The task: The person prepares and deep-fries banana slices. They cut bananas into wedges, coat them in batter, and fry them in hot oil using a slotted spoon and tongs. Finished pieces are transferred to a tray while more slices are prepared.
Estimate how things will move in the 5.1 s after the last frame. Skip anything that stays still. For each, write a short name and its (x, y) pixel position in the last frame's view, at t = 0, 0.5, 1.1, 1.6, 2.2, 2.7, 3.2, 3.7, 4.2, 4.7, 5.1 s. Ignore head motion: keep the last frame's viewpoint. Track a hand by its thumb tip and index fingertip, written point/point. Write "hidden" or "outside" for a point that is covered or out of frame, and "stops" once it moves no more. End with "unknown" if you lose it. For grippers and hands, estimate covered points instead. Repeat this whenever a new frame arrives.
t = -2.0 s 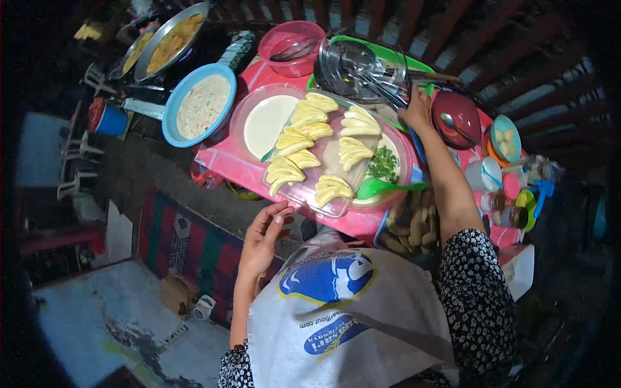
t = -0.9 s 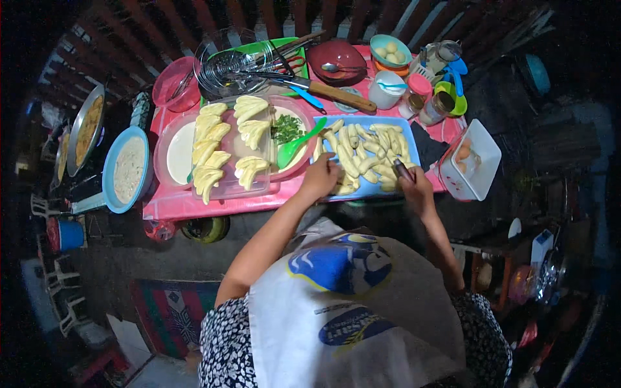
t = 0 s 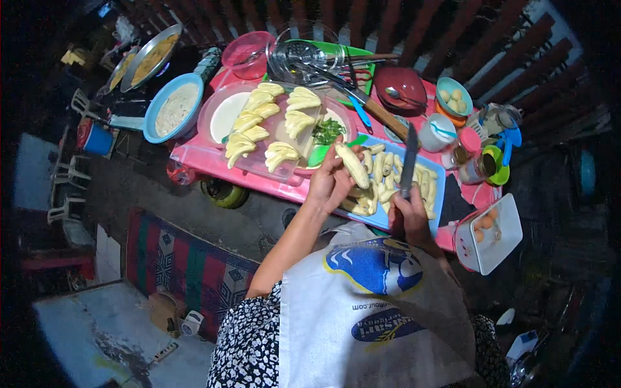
knife with dark brown handle: (408, 170) (348, 167) (327, 174) (321, 172) (311, 163) (312, 159) (313, 159) (317, 169) (311, 166) (304, 163) (305, 161)
peeled banana: (353, 166) (305, 155) (301, 147) (298, 149) (292, 149) (295, 151) (299, 151) (281, 138) (279, 142) (286, 145) (289, 147)
left hand: (337, 152)/(341, 138) (301, 132)/(301, 120) (277, 121)/(291, 115) (275, 125)/(288, 121) (269, 124)/(283, 120) (275, 128)/(288, 124) (277, 129)/(291, 124) (254, 116)/(270, 111) (254, 118)/(269, 116) (264, 123)/(277, 121) (267, 125)/(279, 122)
right hand: (398, 196)/(397, 190) (344, 185)/(343, 180) (323, 186)/(327, 171) (318, 184)/(321, 170) (313, 181)/(316, 165) (314, 178)/(316, 159) (314, 172)/(314, 160) (325, 185)/(324, 177) unknown

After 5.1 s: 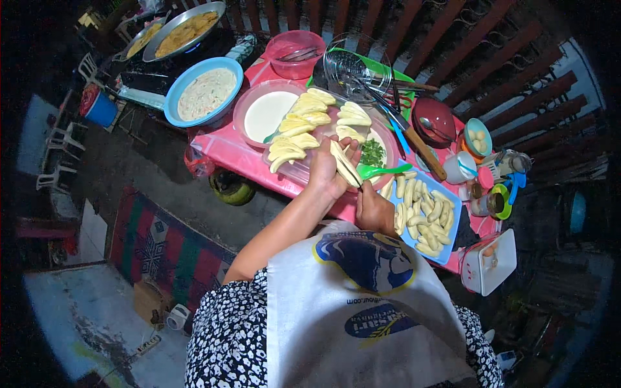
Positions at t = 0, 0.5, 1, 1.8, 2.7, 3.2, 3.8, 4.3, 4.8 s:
peeled banana: (345, 164) (347, 164) (347, 163) (329, 154) (333, 160) (341, 163) (344, 167) (347, 171) (353, 171)
left hand: (325, 137)/(337, 137) (329, 138)/(341, 139) (327, 140)/(341, 139) (303, 131)/(321, 128) (312, 131)/(327, 133) (321, 136)/(334, 138) (326, 142)/(341, 142) (323, 143)/(338, 147) (334, 143)/(350, 142)
right hand: (358, 193)/(362, 179) (356, 191)/(359, 179) (353, 185)/(355, 181) (367, 207)/(367, 199) (356, 198)/(357, 186) (357, 196)/(360, 183) (354, 193)/(358, 183) (354, 189)/(354, 179) (365, 186)/(365, 174)

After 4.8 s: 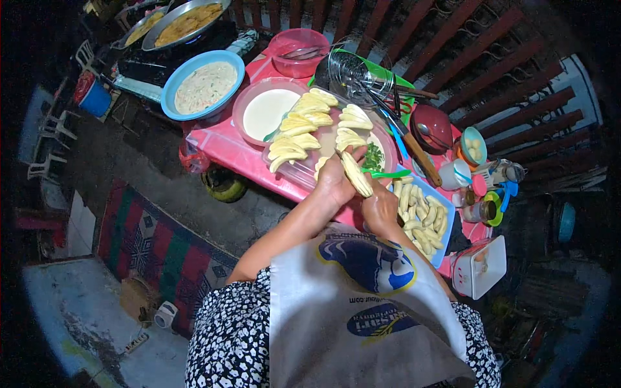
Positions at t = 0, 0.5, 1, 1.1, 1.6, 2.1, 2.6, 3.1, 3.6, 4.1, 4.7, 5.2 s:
knife with dark brown handle: (364, 182) (409, 185) (402, 183) (402, 188) (389, 184) (382, 179) (383, 142) (370, 131) (447, 224) (427, 236) (420, 222) (423, 206)
peeled banana: (357, 175) (367, 183) (374, 189) (370, 182) (359, 174) (351, 168) (354, 131) (350, 142) stops
peeled banana: hidden hidden hidden hidden hidden hidden hidden hidden hidden (394, 224) (408, 221) (399, 203)
left hand: (336, 146)/(352, 145) (361, 179)/(368, 183) (371, 193)/(370, 179) (367, 178)/(365, 169) (347, 169)/(349, 163) (341, 164)/(345, 157) (337, 139)/(330, 129) (339, 157)/(335, 140) (368, 200)/(370, 194) (394, 221)/(394, 209) (408, 224)/(409, 213) (399, 187)/(395, 175)
right hand: (365, 190)/(366, 178) (408, 187)/(400, 164) (384, 194)/(380, 186) (380, 190)/(377, 182) (367, 183)/(366, 177) (364, 177)/(362, 176) (364, 134)/(369, 139) (355, 132)/(364, 129) (433, 215)/(432, 220) (411, 246)/(413, 246) (417, 226)/(412, 228) (403, 221)/(406, 197)

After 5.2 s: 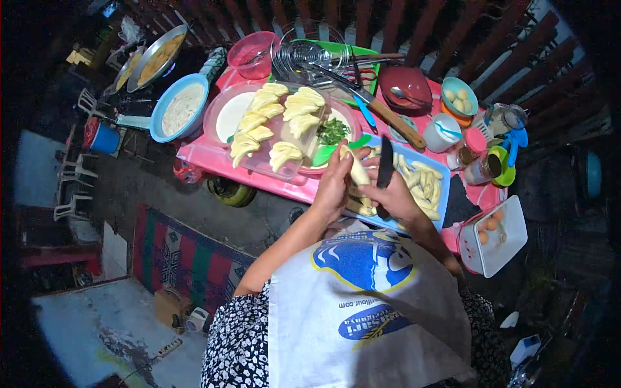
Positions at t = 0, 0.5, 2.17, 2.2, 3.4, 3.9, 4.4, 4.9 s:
knife with dark brown handle: (385, 170) (336, 163) (317, 157) (317, 158) (314, 164) (310, 160) (311, 161) (321, 169)
peeled banana: (356, 171) (305, 150) (302, 151) (302, 151) (290, 144) (293, 148) (297, 152) (280, 142)
left hand: (347, 154)/(351, 143) (282, 127)/(294, 122) (279, 132)/(294, 126) (279, 132)/(294, 126) (265, 125)/(280, 120) (269, 130)/(284, 127) (274, 134)/(284, 131) (255, 128)/(268, 121)
right hand: (362, 189)/(364, 164) (341, 180)/(342, 175) (320, 174)/(319, 157) (319, 175)/(319, 157) (320, 178)/(322, 172) (315, 172)/(316, 165) (308, 170)/(313, 163) (329, 186)/(335, 187)

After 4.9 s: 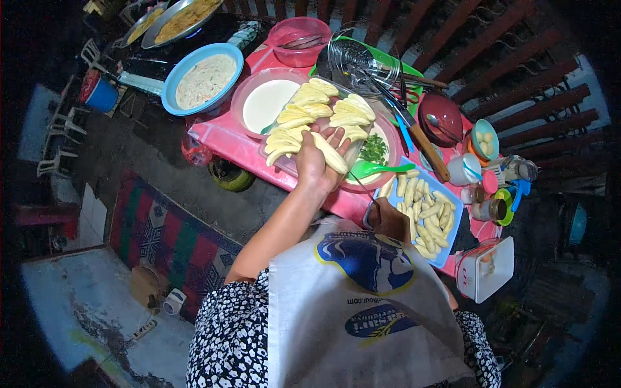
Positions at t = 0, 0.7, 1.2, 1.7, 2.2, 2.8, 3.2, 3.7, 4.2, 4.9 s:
knife with dark brown handle: (364, 189) (358, 189) (352, 186) (349, 184) (350, 183) (352, 182) (358, 178) (405, 186) (403, 181) (383, 178)
peeled banana: (330, 153) (336, 161) (340, 166) (338, 169) (338, 169) (340, 171) (343, 168) (356, 178) (367, 172) (346, 167)
left hand: (305, 131)/(319, 126) (313, 136)/(330, 132) (317, 142)/(332, 139) (313, 145)/(328, 145) (321, 145)/(331, 145) (322, 150)/(332, 148) (325, 144)/(339, 141) (361, 166)/(370, 163) (367, 173)/(362, 154) (340, 160)/(336, 142)
right hand: (370, 208)/(374, 209) (359, 202)/(361, 194) (358, 198)/(359, 194) (351, 196)/(356, 193) (354, 195)/(358, 190) (351, 195)/(352, 183) (361, 190)/(362, 179) (411, 190)/(405, 169) (383, 182)/(381, 178) (365, 175)/(366, 171)

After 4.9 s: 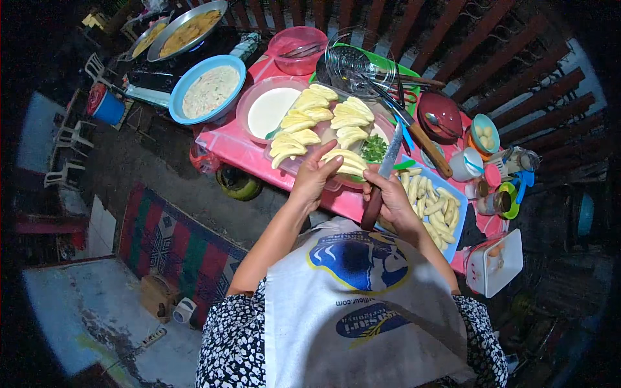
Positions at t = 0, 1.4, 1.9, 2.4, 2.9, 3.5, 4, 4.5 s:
knife with dark brown handle: (384, 175) (372, 147) (363, 136) (399, 194) (459, 214) (469, 207) (422, 171) (375, 188)
peeled banana: (346, 163) (342, 142) (336, 134) stops
peeled banana: hidden hidden hidden hidden (448, 213) (454, 205) (400, 176) (355, 168)
left hand: (341, 158)/(337, 143) (331, 140)/(318, 127) (343, 163)/(338, 142) (339, 167)/(338, 146) (403, 220)/(409, 208) (405, 201)/(407, 197) (379, 156)/(389, 147) (337, 142)/(350, 138)
right hand: (366, 172)/(367, 168) (355, 141)/(358, 142) (344, 133)/(355, 134) (382, 209)/(382, 209) (443, 221)/(455, 222) (455, 210)/(453, 207) (412, 188)/(420, 176) (380, 205)/(383, 196)

